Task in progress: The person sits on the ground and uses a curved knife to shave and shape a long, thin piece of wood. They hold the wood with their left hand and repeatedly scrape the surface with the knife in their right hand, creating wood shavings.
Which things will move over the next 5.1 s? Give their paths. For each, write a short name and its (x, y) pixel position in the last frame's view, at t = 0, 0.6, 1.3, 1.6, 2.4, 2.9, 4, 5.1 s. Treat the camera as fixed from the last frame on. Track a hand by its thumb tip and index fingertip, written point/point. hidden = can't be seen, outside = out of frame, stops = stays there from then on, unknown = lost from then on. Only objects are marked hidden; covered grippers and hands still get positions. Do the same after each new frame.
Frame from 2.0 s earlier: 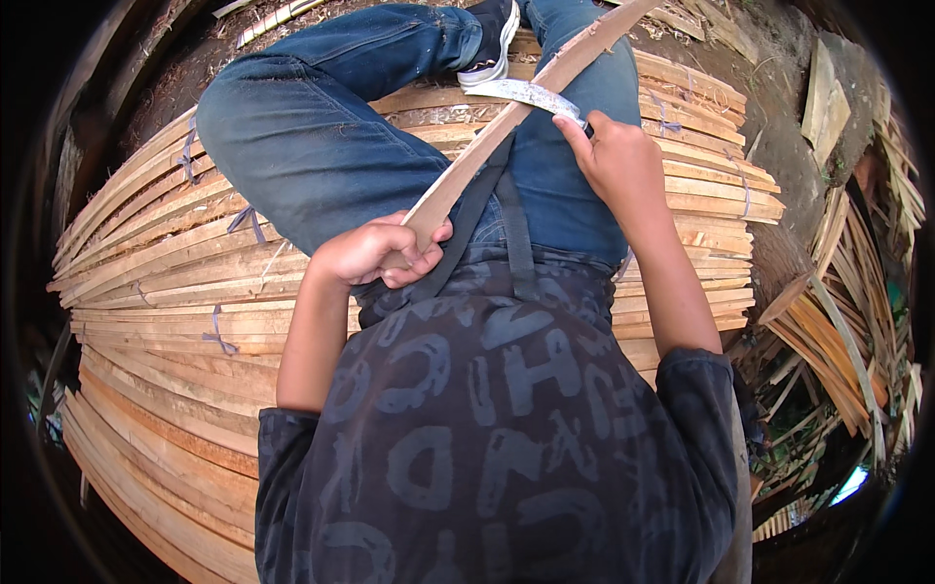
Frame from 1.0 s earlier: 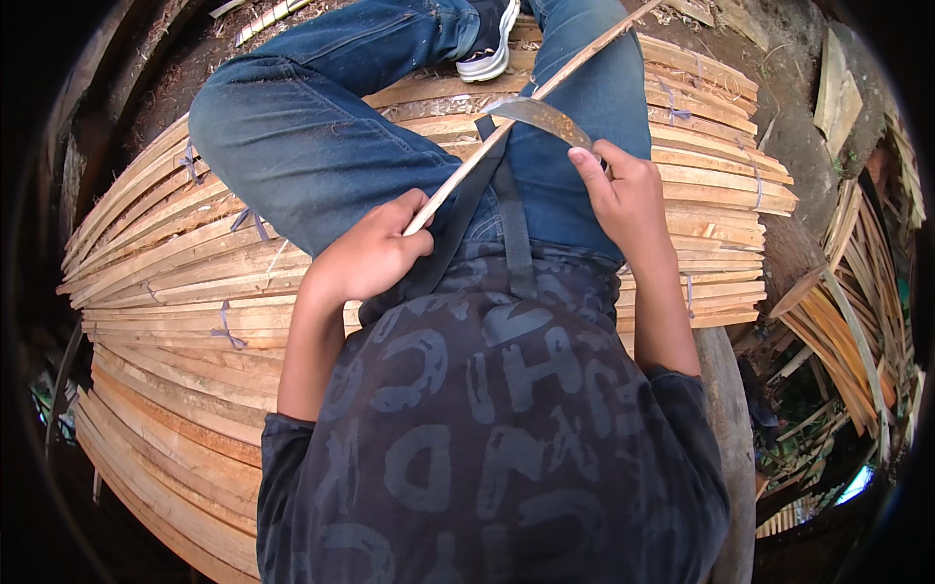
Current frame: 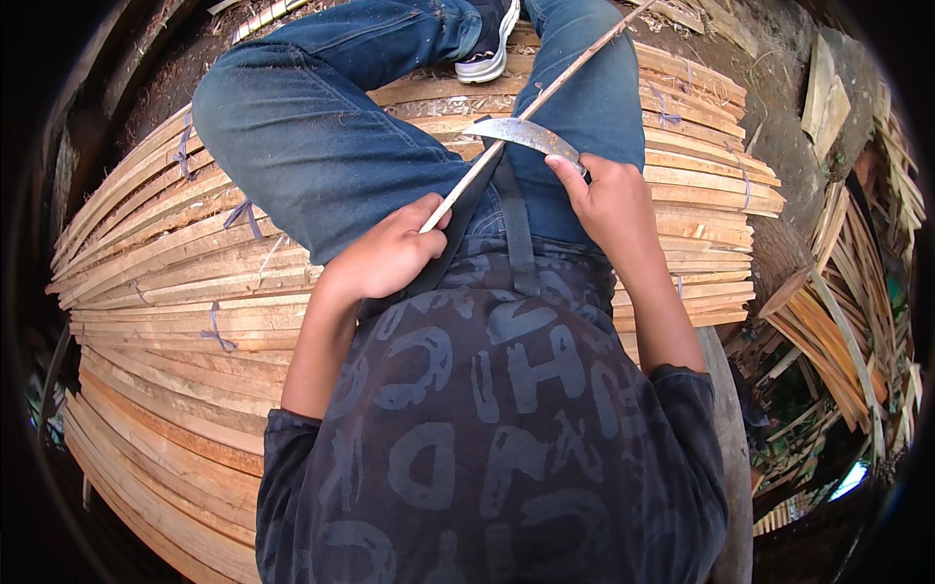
long thin wooden slat: (519, 120) (515, 123) (518, 121) (521, 118) (517, 122) (517, 122) (507, 104) (531, 106)
curved metal knife: (544, 140) (578, 129) (572, 101) (570, 102) (593, 85) (568, 106) (512, 130) (516, 156)
left hand: (436, 242)/(438, 234) (429, 248)/(434, 232) (434, 242)/(438, 229) (436, 241)/(438, 235) (438, 243)/(443, 229) (436, 241)/(443, 227) (419, 222)/(446, 217) (447, 228)/(443, 231)
right hand: (558, 153)/(592, 180) (589, 151)/(618, 187) (575, 120)/(610, 152) (573, 123)/(607, 158) (602, 110)/(631, 141) (577, 127)/(605, 163) (516, 150)/(556, 175) (518, 176)/(565, 186)

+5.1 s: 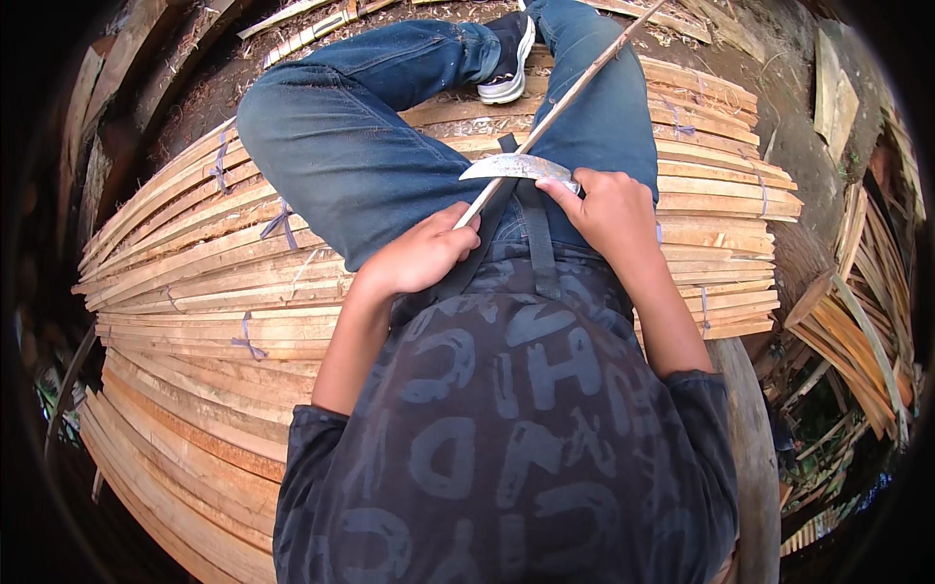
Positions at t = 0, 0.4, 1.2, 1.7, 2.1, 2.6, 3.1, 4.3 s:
long thin wooden slat: (548, 121) (549, 122) (535, 129) (531, 124) stops
curved metal knife: (536, 168) (548, 160) (531, 170) (532, 154) (546, 144) (602, 120) (561, 95) (572, 94)
left hand: (475, 236)/(470, 240) (476, 233)/(478, 229) (464, 241)/(464, 236) (462, 237)/(468, 233) (465, 235)/(473, 231) (454, 244)/(464, 237) (464, 238)/(471, 233) (459, 237)/(470, 230)
right hand: (539, 187)/(584, 196) (551, 178)/(595, 188) (539, 184)/(579, 206) (533, 173)/(579, 181) (555, 153)/(597, 166) (609, 140)/(638, 177) (567, 113)/(611, 130) (574, 114)/(617, 137)

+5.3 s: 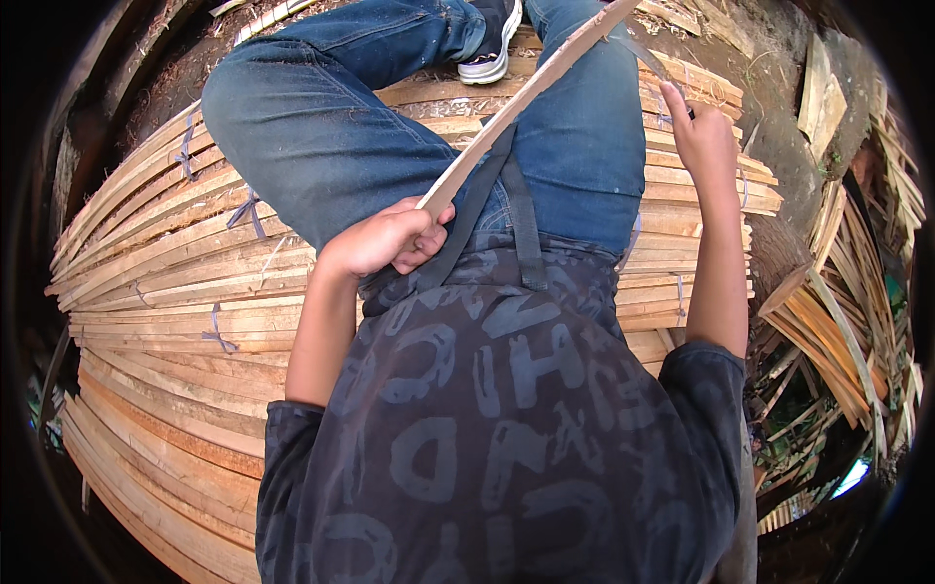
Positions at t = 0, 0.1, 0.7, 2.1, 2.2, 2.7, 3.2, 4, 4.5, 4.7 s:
long thin wooden slat: (510, 111) (513, 109) (508, 108) (535, 74) (535, 74) (533, 76) (548, 79) (537, 111) stops
curved metal knife: (659, 69) (581, 100) (522, 122) (576, 58) (573, 63) (658, 53) (579, 91) (551, 140) (565, 129) (568, 123)
left hand: (432, 230)/(443, 223) (433, 230)/(443, 224) (426, 231)/(441, 220) (435, 216)/(458, 208) (438, 217)/(458, 210) (433, 221)/(458, 212) (446, 216)/(447, 211) (447, 227)/(419, 208) (448, 228)/(430, 213) (449, 227)/(431, 214)
right hand: (660, 85)/(682, 125) (586, 119)/(618, 154) (523, 141)/(571, 153) (582, 75)/(625, 101) (576, 86)/(620, 110) (660, 73)/(679, 113) (582, 111)/(614, 149) (551, 158)/(594, 183) (563, 147)/(608, 160) (569, 141)/(617, 154)

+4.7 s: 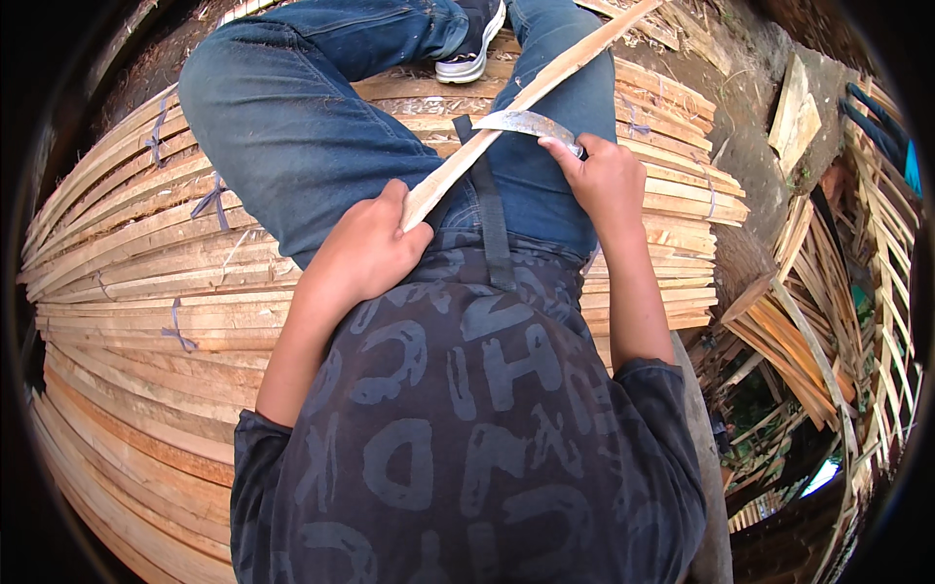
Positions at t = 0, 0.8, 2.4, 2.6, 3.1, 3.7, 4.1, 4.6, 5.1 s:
long thin wooden slat: (510, 112) (494, 120) (491, 119) (500, 112) (485, 107) (521, 68) (528, 69) stops
curved metal knife: (539, 126) (684, 102) (539, 90) (578, 64) (518, 99) (480, 120) (524, 98) (478, 124) (481, 128)
left hand: (415, 225)/(398, 212) (408, 233)/(389, 227) (411, 228)/(396, 220) (420, 224)/(402, 217) (410, 215)/(411, 213) (412, 206)/(406, 209) (402, 220)/(401, 218) (400, 222)/(398, 223) (405, 229)/(402, 229)
right hand: (540, 144)/(586, 159) (677, 117)/(679, 150) (544, 108)/(586, 131) (576, 82)/(616, 107) (519, 122)/(556, 148) (481, 134)/(529, 158) (514, 116)/(560, 137) (486, 137)/(528, 156) (493, 139)/(536, 153)

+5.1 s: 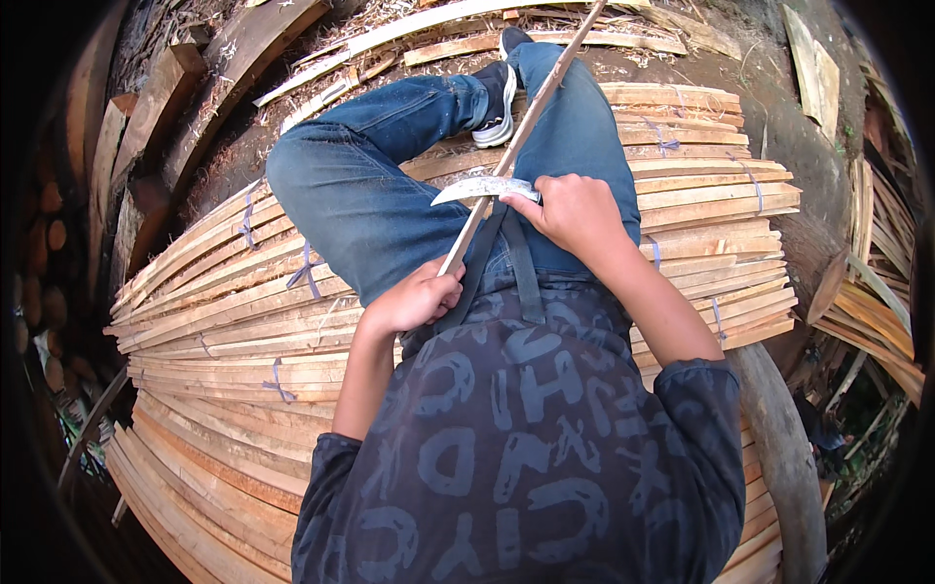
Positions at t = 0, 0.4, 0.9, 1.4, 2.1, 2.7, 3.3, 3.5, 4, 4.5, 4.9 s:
long thin wooden slat: (523, 131) (522, 132) (523, 135) (517, 136) (399, 162) (488, 116) (355, 9) (318, 50) (431, 5) (424, 19) (432, 30)
curved metal knife: (501, 187) (520, 171) (513, 185) (585, 112) (453, 197) (483, 194) (442, 150) (418, 125) (466, 111) (461, 125) (460, 142)
left hand: (455, 281)/(454, 282) (457, 282)/(457, 280) (465, 288)/(468, 284) (458, 288)/(461, 285) (379, 328)/(399, 316) (414, 281)/(414, 279) (391, 263)/(391, 247) (386, 241)/(389, 233) (437, 191)/(429, 191) (412, 214)/(391, 195) (426, 225)/(388, 193)
right hand: (511, 193)/(557, 197) (525, 183)/(568, 187) (529, 185)/(570, 187) (588, 129)/(625, 148) (459, 219)/(503, 211) (489, 211)/(521, 203) (453, 176)/(503, 171) (433, 145)/(489, 139) (464, 133)/(528, 122) (463, 141)/(529, 129) (461, 161)/(525, 145)

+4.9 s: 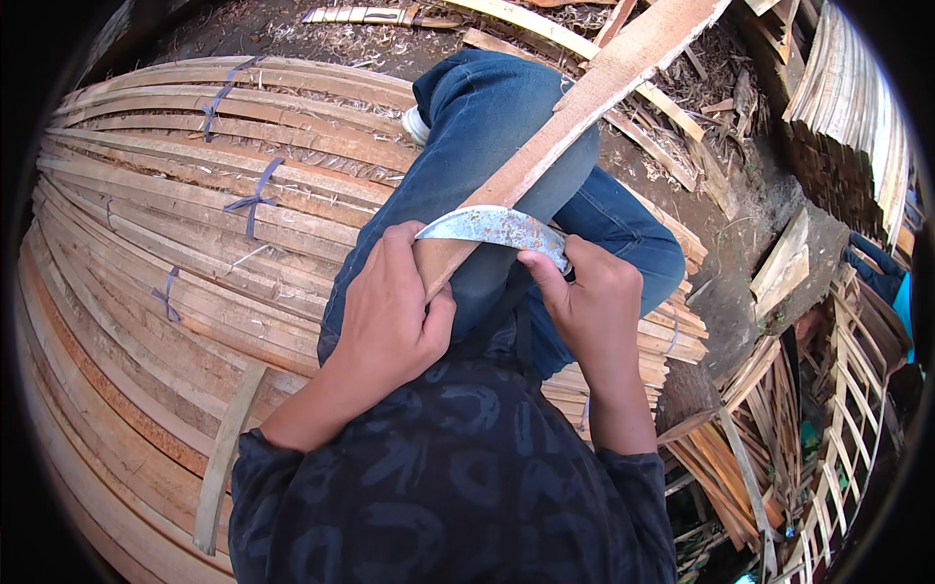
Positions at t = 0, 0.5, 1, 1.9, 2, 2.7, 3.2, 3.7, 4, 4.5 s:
long thin wooden slat: (581, 107) (568, 115) (567, 125) (550, 135) (549, 140) (539, 149) (532, 155) (525, 150) (527, 158) (522, 150)
curved metal knife: (519, 231) (540, 208) (620, 195) (691, 170) (595, 205) (536, 221) (780, 178) (546, 195) (763, 163) (569, 196)
left hand: (436, 282)/(418, 227) (445, 273)/(428, 217) (463, 269)/(431, 217) (471, 257)/(420, 217) (470, 259)/(419, 220) (468, 264)/(430, 228) (468, 263)/(428, 235) (470, 260)/(426, 232) (467, 259)/(425, 231) (446, 256)/(422, 233)
right hand: (512, 256)/(567, 273) (543, 227)/(604, 246) (620, 221)/(647, 247) (683, 197)/(692, 236) (598, 229)/(638, 257) (532, 244)/(597, 257) (763, 197)/(748, 244) (549, 214)/(600, 237) (745, 184)/(733, 234) (558, 218)/(581, 243)

